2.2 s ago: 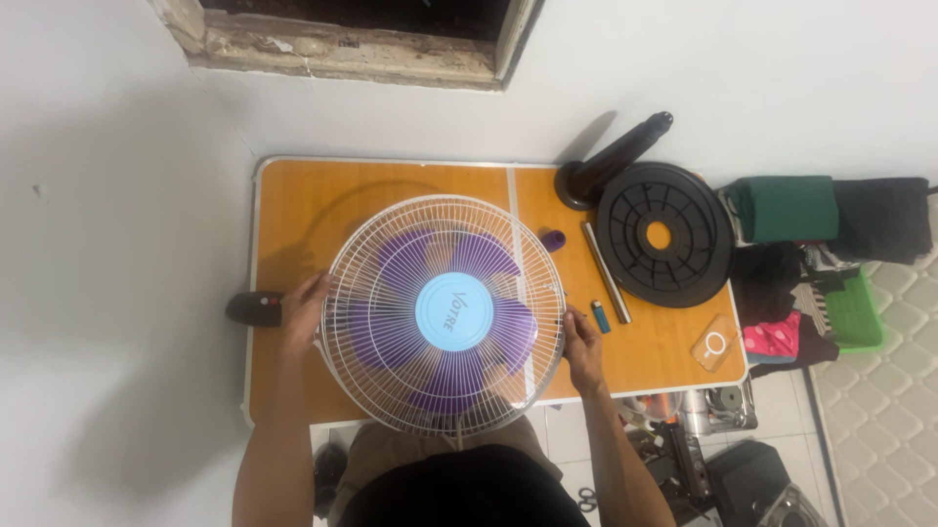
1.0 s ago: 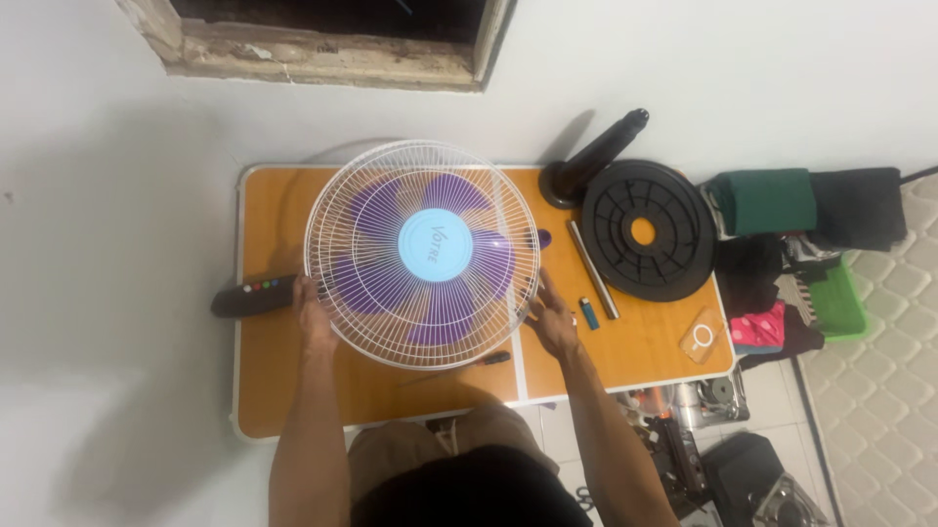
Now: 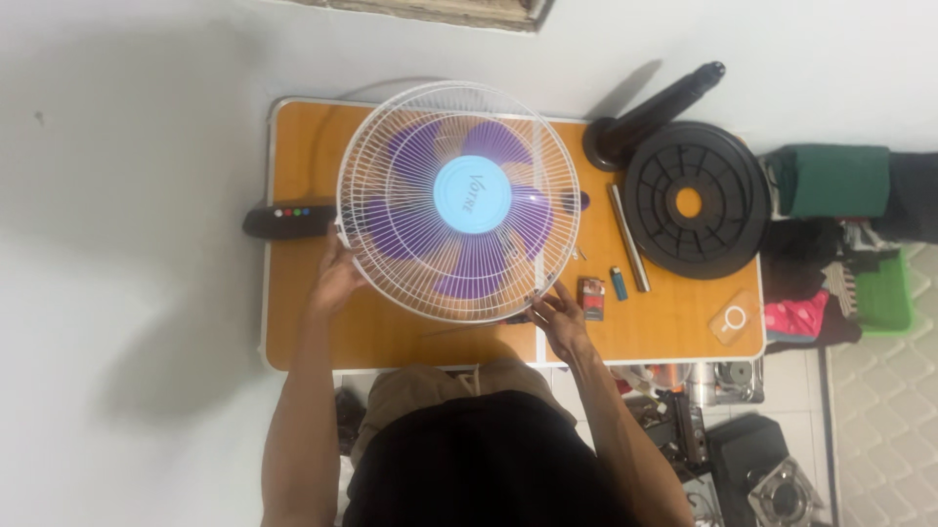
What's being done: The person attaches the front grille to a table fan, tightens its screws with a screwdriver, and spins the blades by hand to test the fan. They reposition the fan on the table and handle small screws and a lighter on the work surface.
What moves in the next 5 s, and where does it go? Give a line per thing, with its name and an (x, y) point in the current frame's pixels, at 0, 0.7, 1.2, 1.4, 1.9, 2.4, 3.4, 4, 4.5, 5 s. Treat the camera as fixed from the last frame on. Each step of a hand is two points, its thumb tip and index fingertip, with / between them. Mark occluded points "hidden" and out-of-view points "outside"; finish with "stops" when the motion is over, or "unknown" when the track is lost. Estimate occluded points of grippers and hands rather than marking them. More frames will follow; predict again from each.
left hand: (350, 241)/(334, 222) (348, 244)/(362, 231) (388, 248)/(353, 247) (386, 249)/(342, 247) (380, 250)/(345, 239) (379, 257)/(349, 236) (381, 142)/(362, 112) (400, 148)/(374, 118) (371, 139)/(379, 128) (366, 132)/(385, 112)
right hand: (537, 302)/(548, 278) (535, 298)/(551, 273) (523, 308)/(534, 285) (523, 310)/(533, 290) (519, 309)/(522, 300) (569, 207)/(573, 203) (565, 202)/(576, 195) (571, 211)/(584, 211) stops

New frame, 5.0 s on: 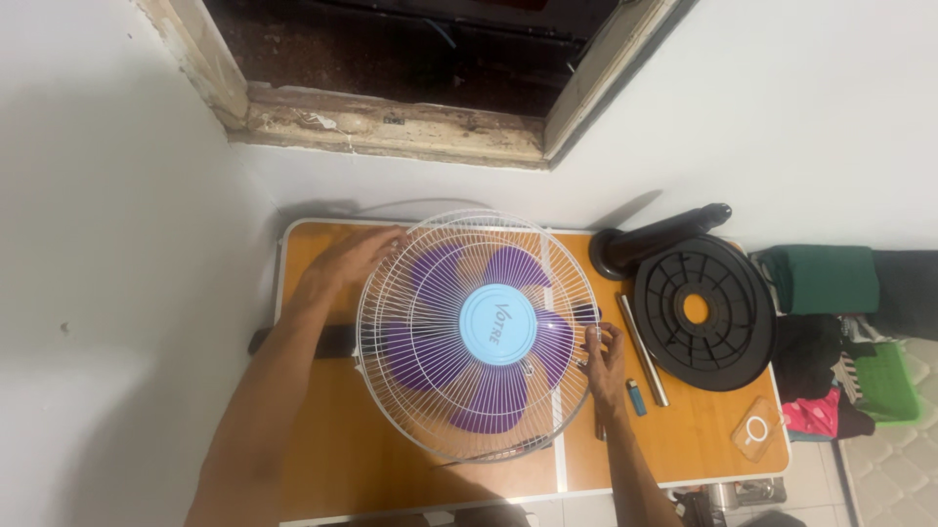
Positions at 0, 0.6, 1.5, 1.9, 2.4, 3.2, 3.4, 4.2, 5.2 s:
table fan with white grille and purple blades: (484, 331) (481, 328) (480, 329) (481, 326) (483, 323) (497, 304) (494, 307) (486, 314) (494, 313)
left hand: (388, 254)/(407, 235) (386, 235)/(383, 229) (393, 230)/(400, 229) (354, 350)/(359, 327) (385, 332)/(380, 316) (410, 319)/(400, 302) (405, 319)/(393, 295) (388, 305)/(376, 304) (357, 318)/(366, 312)
right hand: (591, 330)/(597, 325) (592, 326)/(599, 322) (580, 332)/(588, 330) (582, 331)/(579, 326) (582, 321)/(572, 316) (589, 312)/(597, 301) (617, 302)/(605, 296) (606, 320)/(599, 315) (457, 346)/(474, 275)

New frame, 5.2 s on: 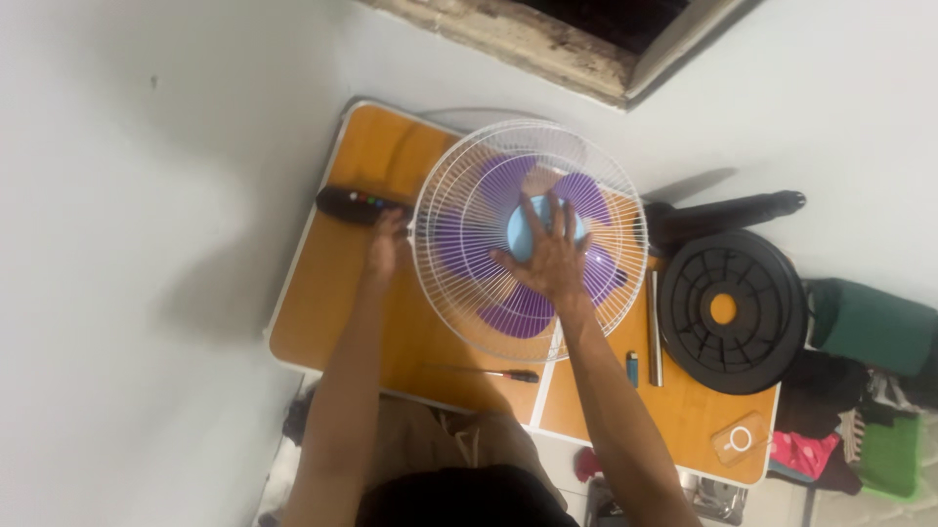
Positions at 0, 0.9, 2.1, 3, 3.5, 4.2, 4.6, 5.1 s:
long screwdriver with black and red handle: (488, 372) (441, 342) (405, 323) (415, 318) (415, 320) (421, 322) (410, 324) (417, 358)
left hand: (399, 208)/(408, 207) (401, 329)/(403, 321) (413, 288)/(415, 261) (418, 284)/(419, 257) (420, 293)/(418, 261) (430, 283)/(423, 273) (422, 272)/(431, 282) (427, 379)/(434, 382)

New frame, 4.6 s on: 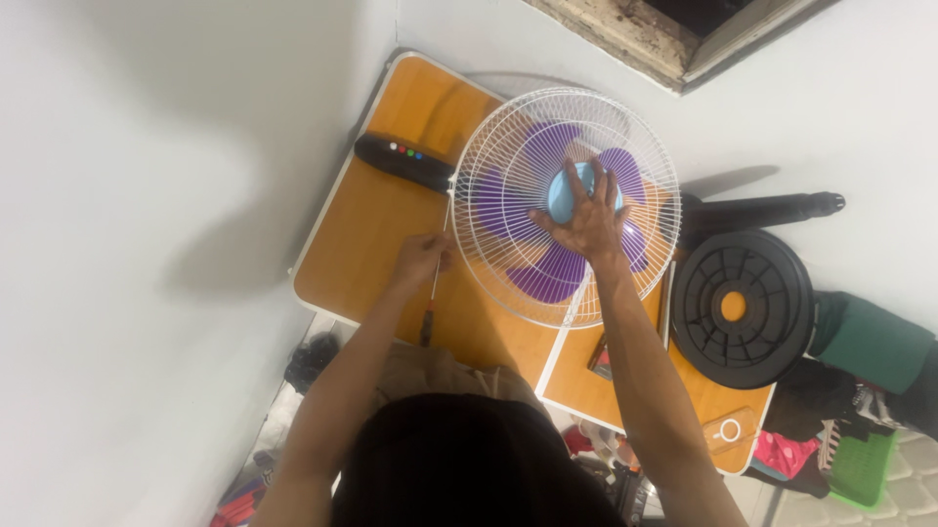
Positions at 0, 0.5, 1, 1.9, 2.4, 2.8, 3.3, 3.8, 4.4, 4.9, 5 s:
long screwdriver with black and red handle: (435, 278) (435, 314) (438, 272) (442, 267) (443, 269) (442, 268) (439, 266) (435, 264) stops
left hand: (450, 230)/(457, 242) (441, 336)/(447, 340) (439, 301)/(448, 295) (445, 295)/(456, 284) (447, 297)/(456, 286) (447, 286)/(452, 300) (443, 296)/(447, 301) (438, 287)/(452, 292) (437, 288)/(450, 298) (444, 293)/(448, 301) (430, 284)/(440, 300)

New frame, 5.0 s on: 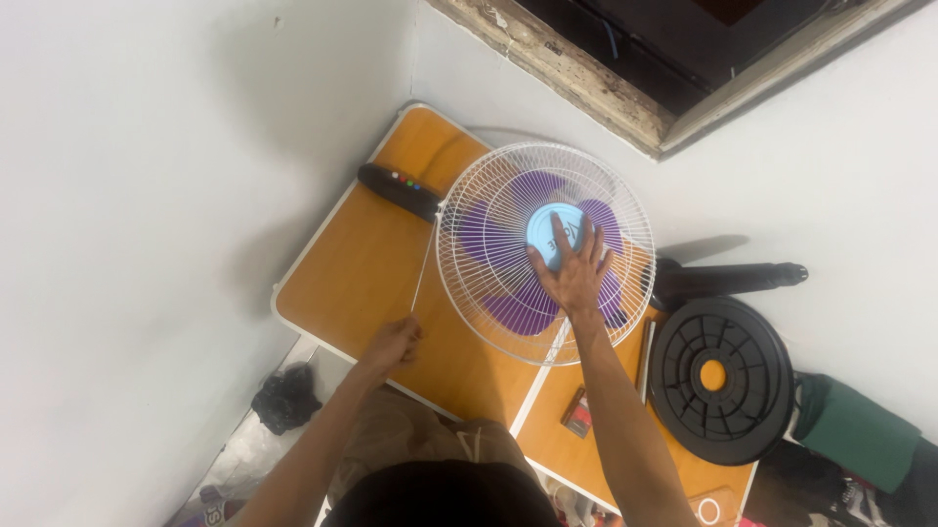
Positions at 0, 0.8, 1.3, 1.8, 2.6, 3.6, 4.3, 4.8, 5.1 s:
long screwdriver with black and red handle: (416, 297) (417, 299) (416, 300) (417, 296) (418, 296) (415, 299) (414, 297) (412, 298) (396, 298)
left hand: (414, 316)/(422, 334) (419, 319)/(428, 336) (412, 316)/(428, 334) (420, 317)/(422, 328) (414, 317)/(430, 328) (413, 320)/(424, 319) (410, 318)/(423, 321) (416, 325)/(410, 319) (393, 317)/(399, 318)

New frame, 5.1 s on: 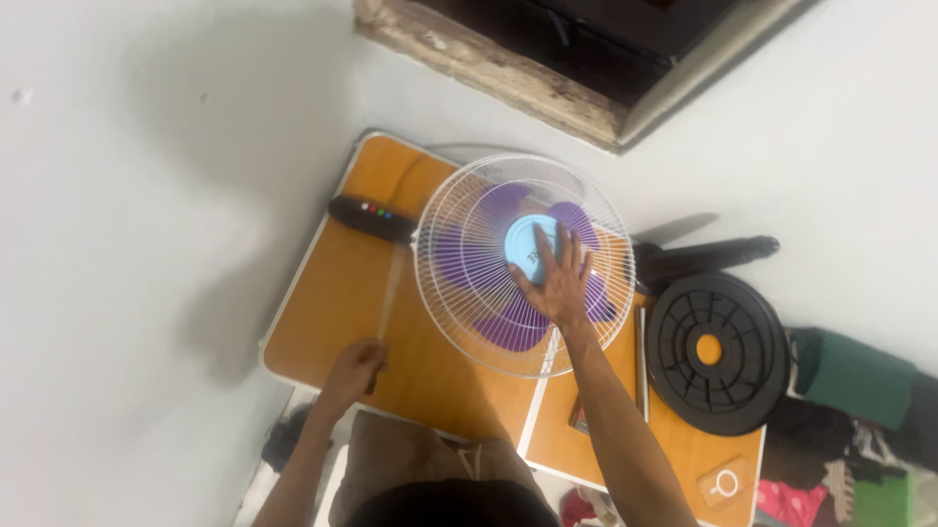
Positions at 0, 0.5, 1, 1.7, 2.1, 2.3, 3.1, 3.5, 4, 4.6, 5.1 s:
table fan with white grille and purple blades: (525, 261) (527, 264) (529, 274) (552, 260) stops
long screwdriver with black and red handle: (384, 326) (501, 223) (524, 254) (456, 352) (479, 335) (486, 326) (484, 321) (482, 321) (484, 315) stops
left hand: (384, 346)/(390, 345) (504, 252)/(496, 250) (457, 216)/(445, 214) (451, 243)/(455, 244) (456, 233)/(460, 239) (455, 231)/(458, 235) (453, 233)/(455, 233) stops
right hand: (509, 269)/(538, 227) (499, 290)/(510, 256) (522, 283)/(519, 276) (462, 384)/(460, 376) (488, 372)/(491, 360) (495, 363)/(499, 348) (494, 353)/(498, 337) (495, 343)/(496, 347) (488, 333)/(505, 339) (490, 325)/(500, 345) (486, 324)/(501, 330)

